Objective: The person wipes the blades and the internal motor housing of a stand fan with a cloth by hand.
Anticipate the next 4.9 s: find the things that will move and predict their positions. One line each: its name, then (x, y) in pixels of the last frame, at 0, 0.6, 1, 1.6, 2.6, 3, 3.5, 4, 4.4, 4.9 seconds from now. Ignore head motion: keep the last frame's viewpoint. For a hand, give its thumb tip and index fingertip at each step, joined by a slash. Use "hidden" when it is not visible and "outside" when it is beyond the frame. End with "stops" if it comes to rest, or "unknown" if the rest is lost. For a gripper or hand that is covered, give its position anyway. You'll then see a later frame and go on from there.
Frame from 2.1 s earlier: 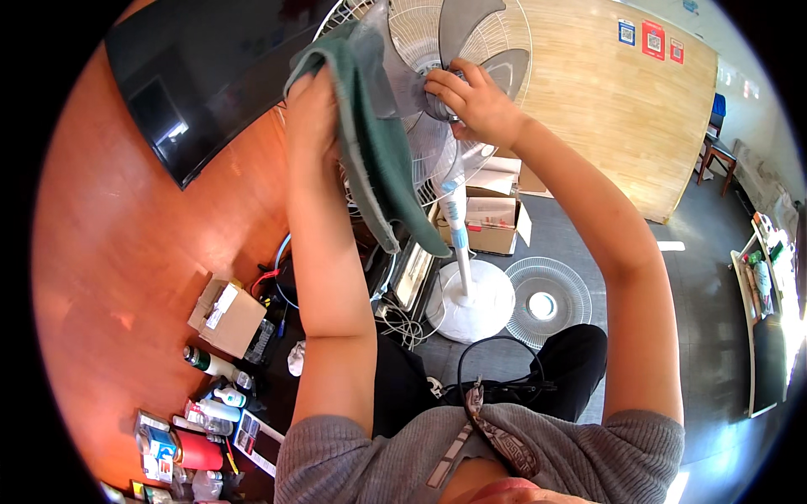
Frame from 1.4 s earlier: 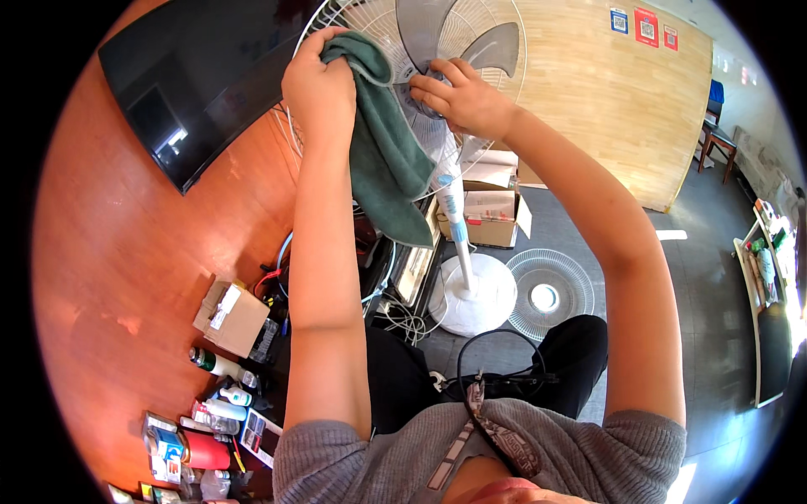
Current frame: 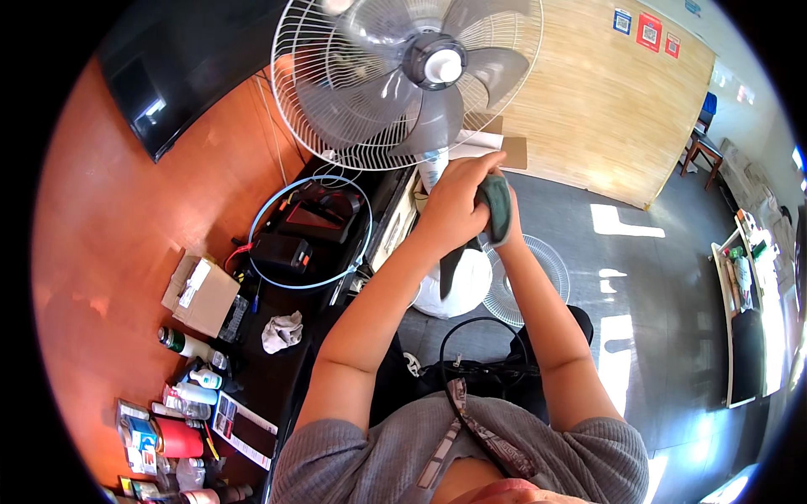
dark green cloth: (494, 208) (500, 229) (504, 220) (508, 50) (519, 76) (529, 69) (569, 85) (485, 37) (478, 24) (484, 68)
stand fan's translucent grey blade assembly: (435, 63) (411, 63) (421, 62) (408, 46) (405, 51) (412, 58) (410, 67) (408, 67) (418, 61) (405, 65)
left hand: (483, 196)/(499, 159) (435, 151)/(409, 120) (421, 139)/(407, 117) (441, 37)/(430, 35) (452, 36)/(448, 31) (488, 30)/(472, 32) (477, 17)/(464, 19) outside/(462, 13) outside/(453, 3) (449, 8)/(449, 10)
right hand: (467, 193)/(476, 172) (527, 192)/(511, 192) (520, 191)/(508, 190) (471, 44)/(481, 22) (508, 45)/(503, 29) (541, 36)/(529, 26) (582, 53)/(573, 51) (487, 39)/outside (474, 30)/outside (494, 64)/(471, 31)

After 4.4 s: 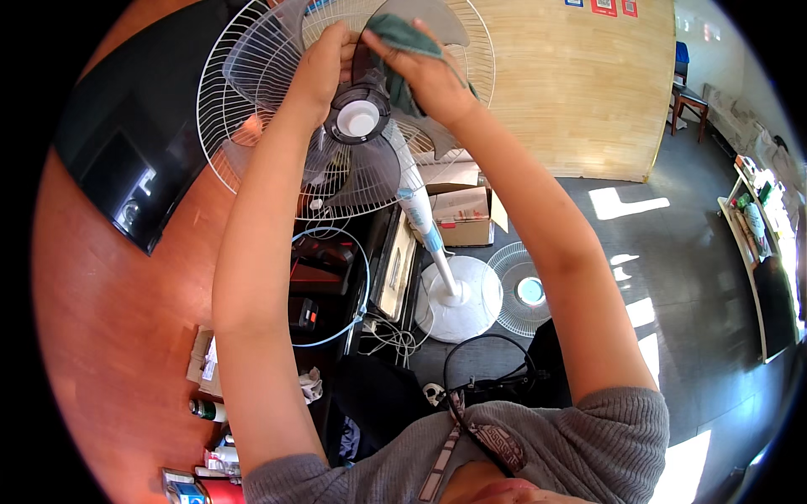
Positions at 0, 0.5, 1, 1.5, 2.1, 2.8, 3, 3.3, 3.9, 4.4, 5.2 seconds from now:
dark green cloth: (403, 57) (425, 102) (439, 71) (422, 103) (440, 71) (469, 64) (469, 83) (474, 100) (533, 86) (489, 98) (512, 76)
stand fan's translucent grey blade assembly: (357, 115) (346, 121) (353, 120) (361, 117) (364, 118) (345, 129) stops
left hand: (343, 25)/(374, 40) (370, 47)/(374, 48) (354, 49)/(363, 46) (355, 45)/(361, 43) (362, 48)/(366, 49) (374, 58)/(379, 53) (373, 59)/(378, 54) (370, 60)/(375, 58) (370, 55)/(375, 53) (375, 59)/(375, 56) (365, 57)/(371, 56)
right hand: (404, 64)/(367, 38) (437, 93)/(399, 67) (454, 36)/(450, 7) (415, 46)/(412, 48) (451, 16)/(440, 17) (462, 33)/outside (466, 50)/(453, 31) (462, 63)/(456, 51) (503, 34)/(502, 28) (482, 54)/(484, 47) (493, 36)/(490, 25)

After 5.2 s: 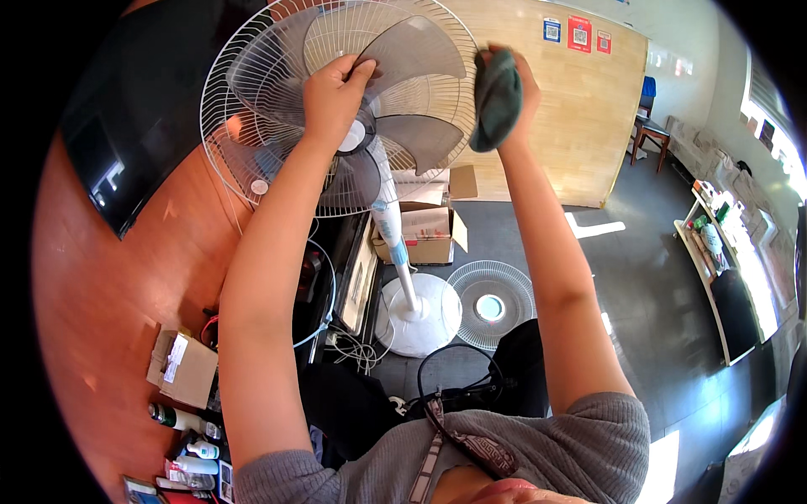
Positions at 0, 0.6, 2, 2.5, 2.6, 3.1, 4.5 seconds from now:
dark green cloth: (497, 98) (481, 78) (393, 69) (419, 82) (413, 80) (389, 128) (352, 123)
stand fan's translucent grey blade assembly: (348, 129) (350, 130) (354, 130) (361, 125) (371, 123) (346, 130) (346, 124)
left hand: (373, 66)/(376, 66) (393, 76)/(389, 71) (337, 59)/(347, 57) (327, 66)/(332, 64) (331, 68)/(334, 65) (317, 69)/(326, 65) (295, 69)/(325, 62)
right hand: (486, 63)/(485, 53) (465, 49)/(461, 31) (399, 61)/(420, 16) (423, 36)/(412, 42) (408, 36)/(390, 43) (380, 80)/(378, 55) (358, 88)/(345, 47)

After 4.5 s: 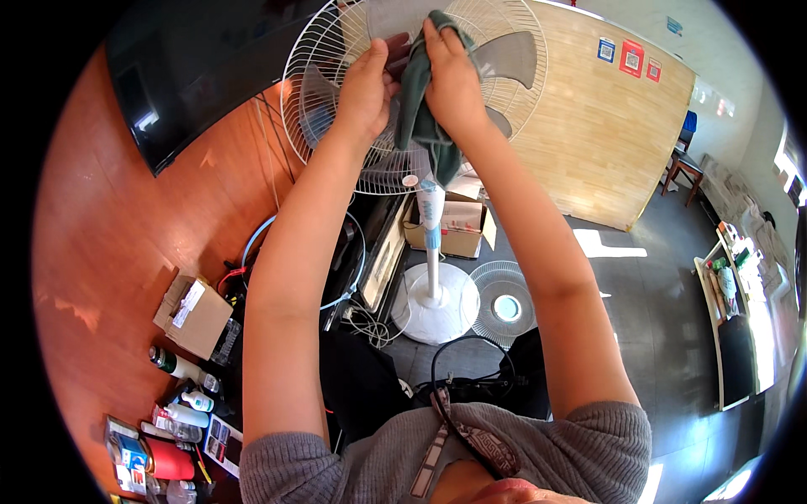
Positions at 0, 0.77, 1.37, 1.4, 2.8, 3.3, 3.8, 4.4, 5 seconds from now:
dark green cloth: (421, 101) (442, 121) (418, 133) (419, 132) (399, 281) (307, 105) (362, 100) (388, 124) (389, 103)
stand fan's translucent grey blade assembly: (414, 101) (424, 109) (417, 104) (418, 103) (394, 99) (394, 99) (402, 97) (421, 96) (423, 100)
left hand: (376, 40)/(402, 40) (392, 42)/(413, 41) (390, 35)/(413, 37) (390, 34)/(414, 35) (375, 269)/(384, 259) (292, 97)/(281, 83) (327, 39)/(355, 51) (400, 54)/(385, 55) (394, 38)/(389, 37)
right hand: (432, 70)/(427, 30) (441, 75)/(446, 64) (423, 98)/(401, 86) (420, 101)/(399, 90) (450, 280)/(444, 268) (456, 228)/(455, 220) (407, 41)/(409, 35) (409, 47)/(408, 39) (402, 61)/(418, 53)

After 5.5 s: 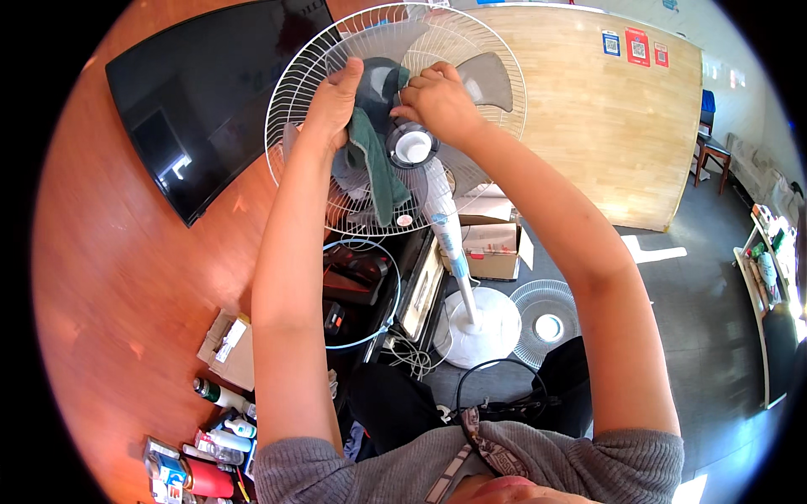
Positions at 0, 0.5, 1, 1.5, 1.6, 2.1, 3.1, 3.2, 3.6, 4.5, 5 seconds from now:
dark green cloth: (375, 132) (370, 119) (387, 162) (365, 125) (370, 126) (367, 133) (397, 185) (406, 172) (376, 183) (464, 282) (457, 163)
stand fan's translucent grey blade assembly: (412, 144) (411, 143) (420, 140) (419, 139) (421, 141) (426, 140) (432, 138) (435, 137) (424, 141) (414, 139) (414, 139)
left hand: (357, 59)/(373, 74) (325, 51)/(377, 47) (312, 76)/(380, 81) (301, 58)/(359, 37) (322, 57)/(359, 38) (326, 84)/(336, 54) (397, 112)/(395, 103) (400, 115)/(400, 102) (357, 86)/(354, 87) (457, 188)/(456, 206) (377, 170)/(368, 157)
right hand: (395, 114)/(407, 102) (393, 118)/(406, 107) (413, 108)/(427, 76) (414, 111)/(423, 78) (414, 112)/(426, 81) (421, 111)/(432, 79) (428, 106)/(437, 78) (431, 109)/(439, 77) (427, 111)/(446, 86) (485, 270)/(455, 282) (455, 158)/(461, 139)

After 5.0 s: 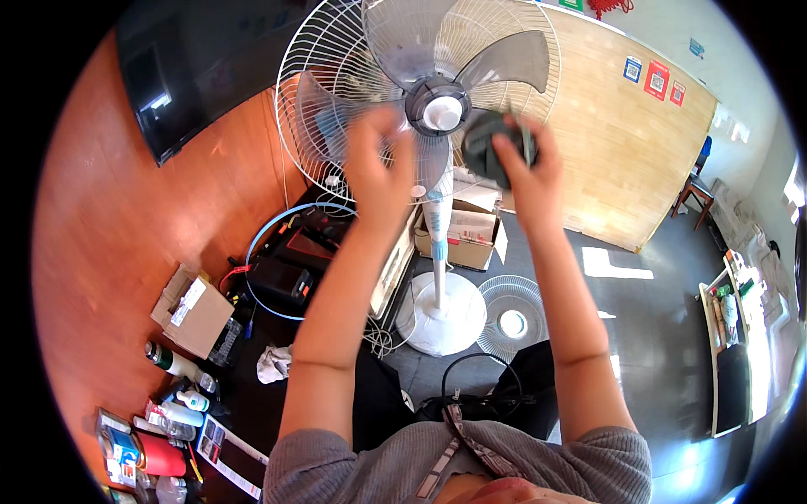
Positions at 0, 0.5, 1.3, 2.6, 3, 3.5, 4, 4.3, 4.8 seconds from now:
dark green cloth: (494, 146) (413, 96) (550, 66) (503, 56) (440, 69) (498, 15) (593, 67) (530, 53) (478, 69)
stand fan's translucent grey blade assembly: (439, 107) (424, 107) (449, 109) (437, 110) (440, 110) (460, 116) (462, 113) (463, 113) (469, 110)
left hand: (406, 133)/(398, 116) (397, 40)/(395, 56) (409, 60)/(412, 56) (460, 26)/(479, 36) (425, 17)/(461, 23) (470, 52)/(481, 29) (466, 50)/(478, 25) (462, 49)/(471, 23) (457, 48)/(459, 21)
right hand: (494, 141)/(504, 123) (429, 109)/(416, 81) (535, 36)/(516, 20) (506, 66)/(504, 34) (453, 80)/(439, 44) (518, 7)/outside (577, 38)/(593, 29) (542, 17)/(556, 19) (476, 37)/(476, 27)

